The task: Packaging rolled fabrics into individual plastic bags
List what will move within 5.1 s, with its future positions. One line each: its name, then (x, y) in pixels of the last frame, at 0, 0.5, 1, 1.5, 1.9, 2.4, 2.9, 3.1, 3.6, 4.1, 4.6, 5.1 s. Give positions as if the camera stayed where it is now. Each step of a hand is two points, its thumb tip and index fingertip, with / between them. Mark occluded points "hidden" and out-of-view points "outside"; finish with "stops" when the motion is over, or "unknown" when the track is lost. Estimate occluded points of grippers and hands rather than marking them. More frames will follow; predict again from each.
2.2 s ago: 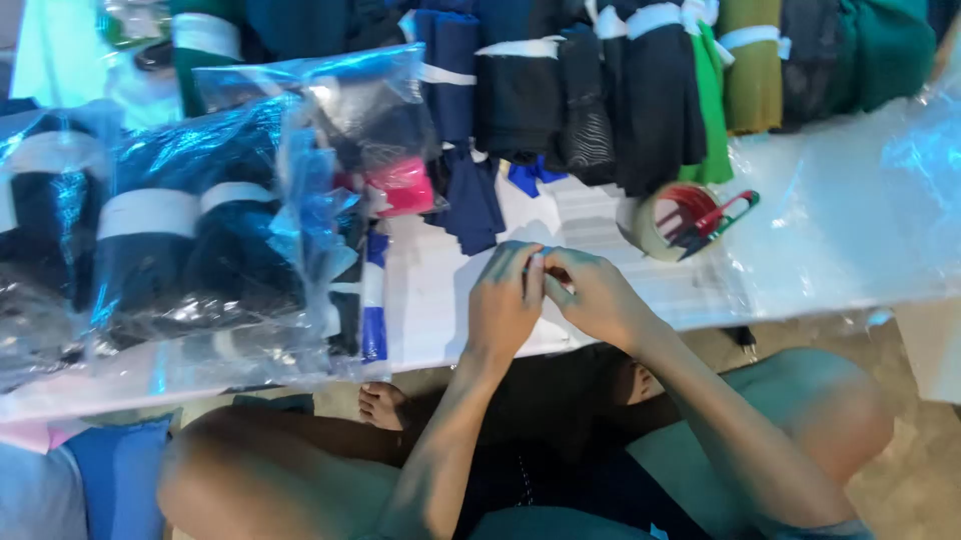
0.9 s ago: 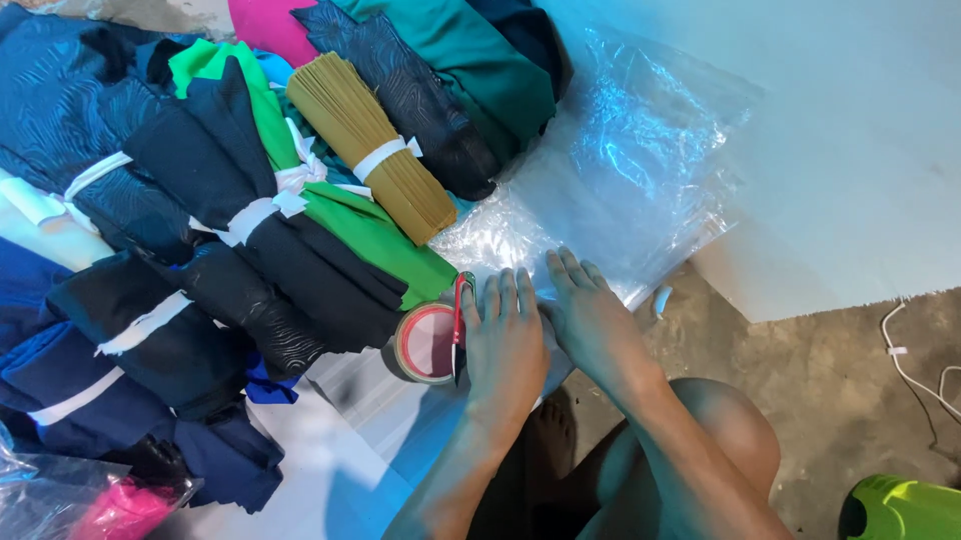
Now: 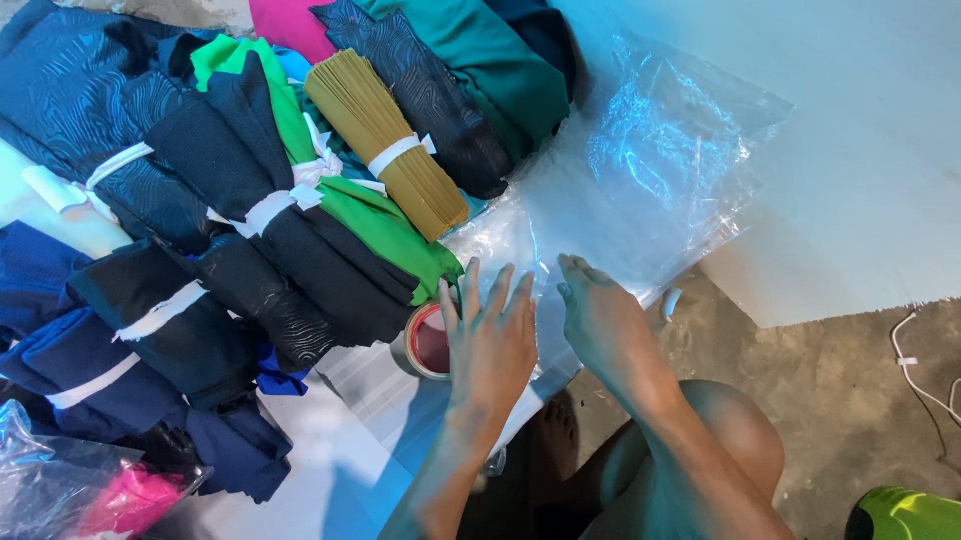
clear plastic bag: (623, 195) (623, 197) (623, 206) (643, 237) (582, 293) (355, 436) outside outside outside outside outside outside
left hand: (529, 300)/(528, 277) (516, 322)/(521, 291) (523, 327)/(517, 279) (525, 292)/(538, 266) (422, 355)/(465, 318) (306, 463)/(292, 407) outside/(173, 511) outside/(155, 521) outside/(117, 503) outside/(61, 505) (188, 435)/(182, 412) (356, 448)/(317, 420)
right hand: (562, 284)/(564, 261) (570, 279)/(565, 255) (557, 303)/(551, 262) (552, 320)/(543, 284) (475, 387)/(467, 336) (373, 493)/(348, 429) outside outside (338, 428)/(292, 391) (394, 342)/(355, 303) (392, 347)/(404, 350) (422, 359)/(435, 341)

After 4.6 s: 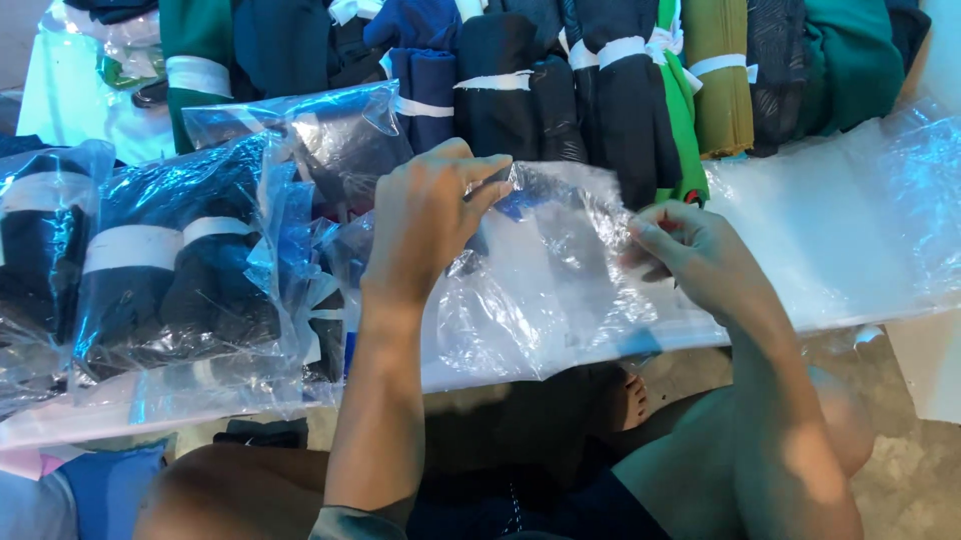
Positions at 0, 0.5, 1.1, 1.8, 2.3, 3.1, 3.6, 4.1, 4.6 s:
clear plastic bag: (503, 278) (492, 292) (490, 296) (492, 295) (490, 294) (439, 300) (435, 296) (435, 297) (450, 296)
left hand: (504, 182)/(513, 163) (559, 282)/(545, 244) (562, 282)/(534, 240) (543, 275)/(516, 234) (536, 269)/(515, 233) (531, 282)/(524, 257) (523, 283)/(525, 278) (531, 292)/(525, 280) (506, 279)/(514, 285)
right hand: (633, 224)/(631, 235) (614, 261)/(626, 256) (612, 269)/(616, 263) (624, 236)/(616, 233) (629, 226)/(622, 222) (536, 278)/(534, 256) (524, 306)/(504, 239) (525, 289)/(501, 260) (559, 281)/(536, 251)

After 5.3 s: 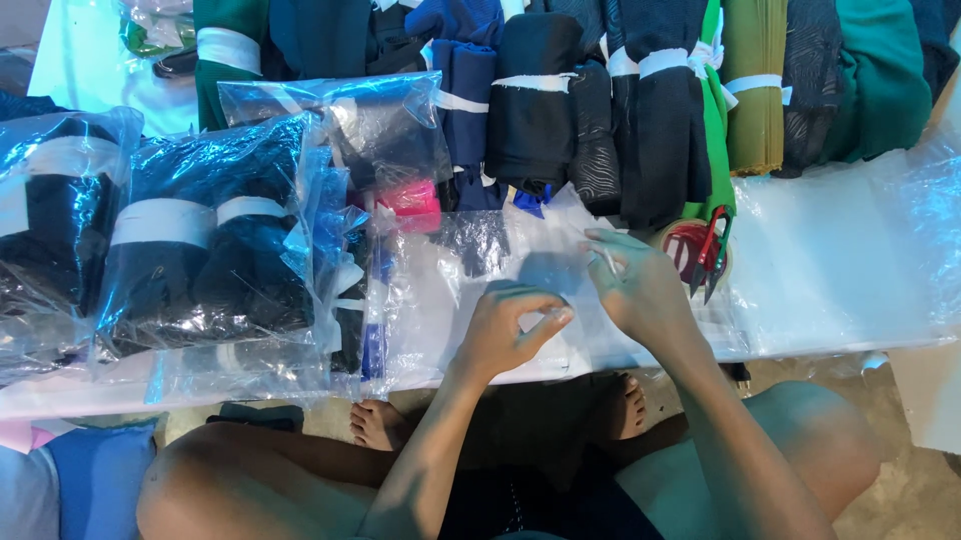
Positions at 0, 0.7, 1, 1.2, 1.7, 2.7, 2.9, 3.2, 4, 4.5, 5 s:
clear plastic bag: (488, 285) (488, 243) (532, 258) (537, 266) (488, 233) (464, 227) (466, 227) (472, 235) (477, 236) (481, 231) (463, 267)
left hand: (573, 311)/(568, 309) (545, 280)/(531, 249) (527, 271)/(522, 247) (504, 251)/(506, 239) (468, 268)/(486, 217) (415, 284)/(374, 253) (419, 288)/(385, 263) (417, 278)/(411, 256) (466, 285)/(445, 258) (457, 280)/(530, 284) (557, 274)/(557, 229)
right hand: (586, 252)/(580, 241) (622, 273)/(601, 279) (680, 277)/(659, 265) (680, 283)/(651, 301) (626, 312)/(597, 333) (621, 305)/(580, 278) (607, 286)/(591, 268) (618, 261)/(625, 245) (611, 226)/(615, 231) (608, 223)/(611, 233) (596, 263)/(602, 265)

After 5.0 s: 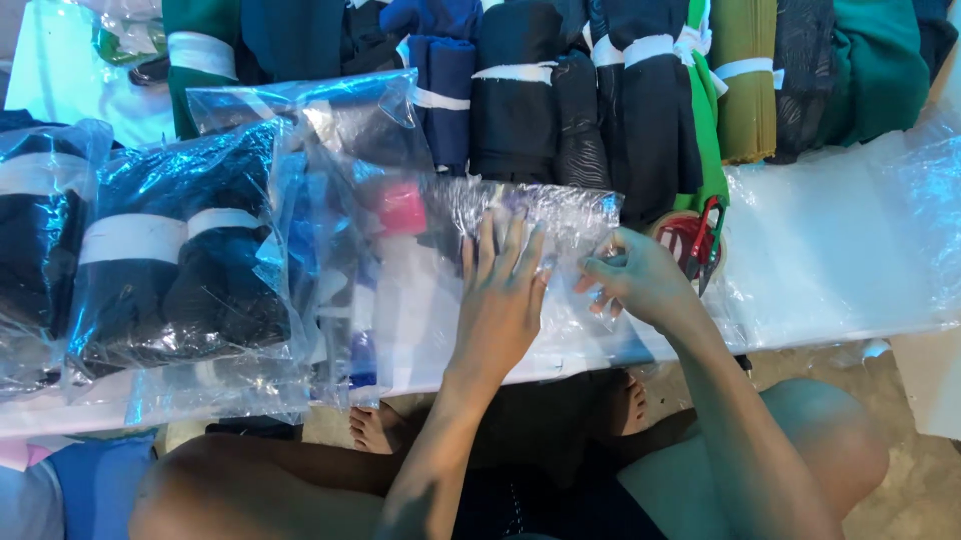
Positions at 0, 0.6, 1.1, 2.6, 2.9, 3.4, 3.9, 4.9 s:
clear plastic bag: (451, 270) (448, 291) (435, 298) (452, 295) stops
black fabric roll with white tie: (514, 90) (514, 90) (514, 90) (514, 90) (514, 90) (514, 90) (514, 90) (517, 148)
left hand: (547, 274)/(545, 228) (517, 267)/(508, 227) (525, 283)/(497, 217) (516, 289)/(501, 223) (516, 282)/(499, 224) (518, 274)/(498, 222) (519, 269)/(492, 223) (521, 277)/(501, 215)
right hand: (587, 259)/(593, 261) (562, 253)/(540, 244) (520, 299)/(501, 277) (574, 248)/(558, 240) (551, 258)/(538, 233) (553, 218)/(546, 193) (518, 233)/(519, 177) (538, 206)/(578, 191)

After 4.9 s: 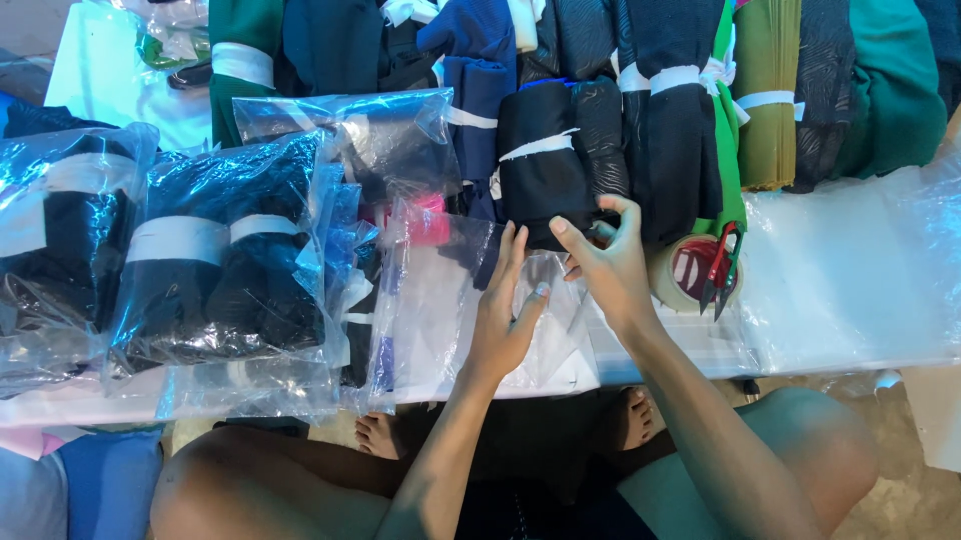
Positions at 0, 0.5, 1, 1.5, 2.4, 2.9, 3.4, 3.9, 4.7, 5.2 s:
clear plastic bag: (473, 305) (473, 306) (469, 305) (466, 305) (456, 306) (451, 302) (446, 297) stops
black fabric roll with white tie: (544, 162) (546, 168) (585, 153) (593, 206) (565, 254) (587, 245) (594, 229) (588, 230) (592, 240) (596, 240)
left hand: (540, 286)/(524, 226) (531, 284)/(532, 233) (522, 272)/(542, 250) (520, 260)/(525, 246) (518, 264)/(532, 252) (534, 261)/(542, 230) (544, 296)/(538, 216) (562, 274)/(529, 212) (562, 283)/(531, 219) (576, 289)/(536, 219)
right hand: (560, 218)/(597, 205) (557, 226)/(566, 209) (609, 226)/(610, 205) (621, 290)/(615, 235) (583, 326)/(592, 272) (583, 252)/(584, 236) (588, 228)/(636, 216) (556, 218)/(590, 242) (582, 225)/(613, 247) (592, 258)/(584, 254)

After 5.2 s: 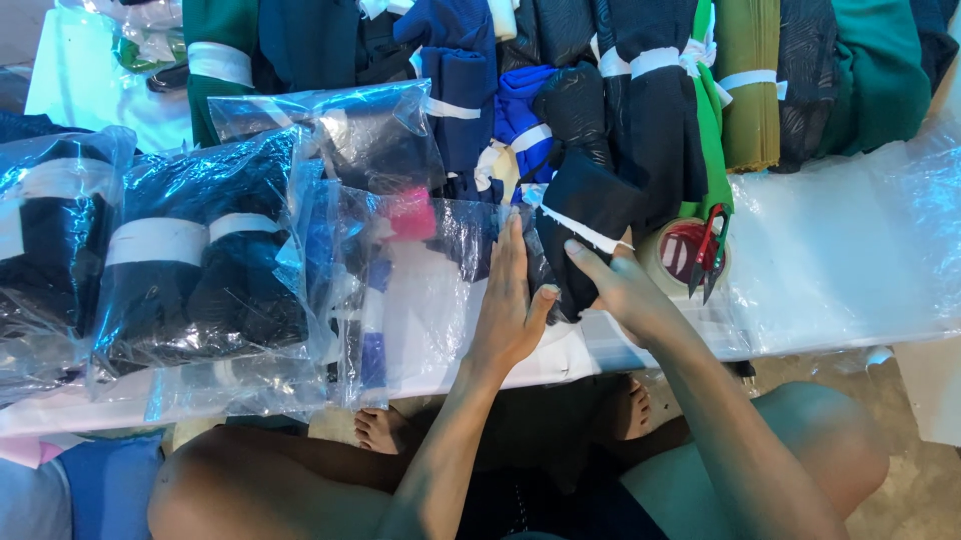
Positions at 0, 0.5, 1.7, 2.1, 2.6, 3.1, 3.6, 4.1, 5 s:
clear plastic bag: (431, 293) (437, 294) (447, 292) (448, 289) (439, 284) (440, 288) (436, 273) (439, 276) (445, 258)
black fabric roll with white tie: (581, 233) (584, 258) (596, 265) (596, 268) (594, 265) (590, 270) (579, 269) (581, 267) (560, 284)
left hand: (563, 282)/(521, 213) (563, 273)/(530, 218) (585, 294)/(535, 221) (586, 298)/(543, 231) (560, 256)/(545, 221) (551, 241)/(549, 219) (528, 224)/(533, 207) (540, 236)/(541, 218) (555, 233)/(566, 210)
right hand: (579, 251)/(571, 247) (582, 234)/(564, 248) (617, 249)/(619, 214) (614, 250)/(598, 227) (618, 246)/(611, 230) (607, 246)/(598, 247) (580, 254)/(571, 223) (587, 246)/(586, 206) (568, 258)/(556, 236)

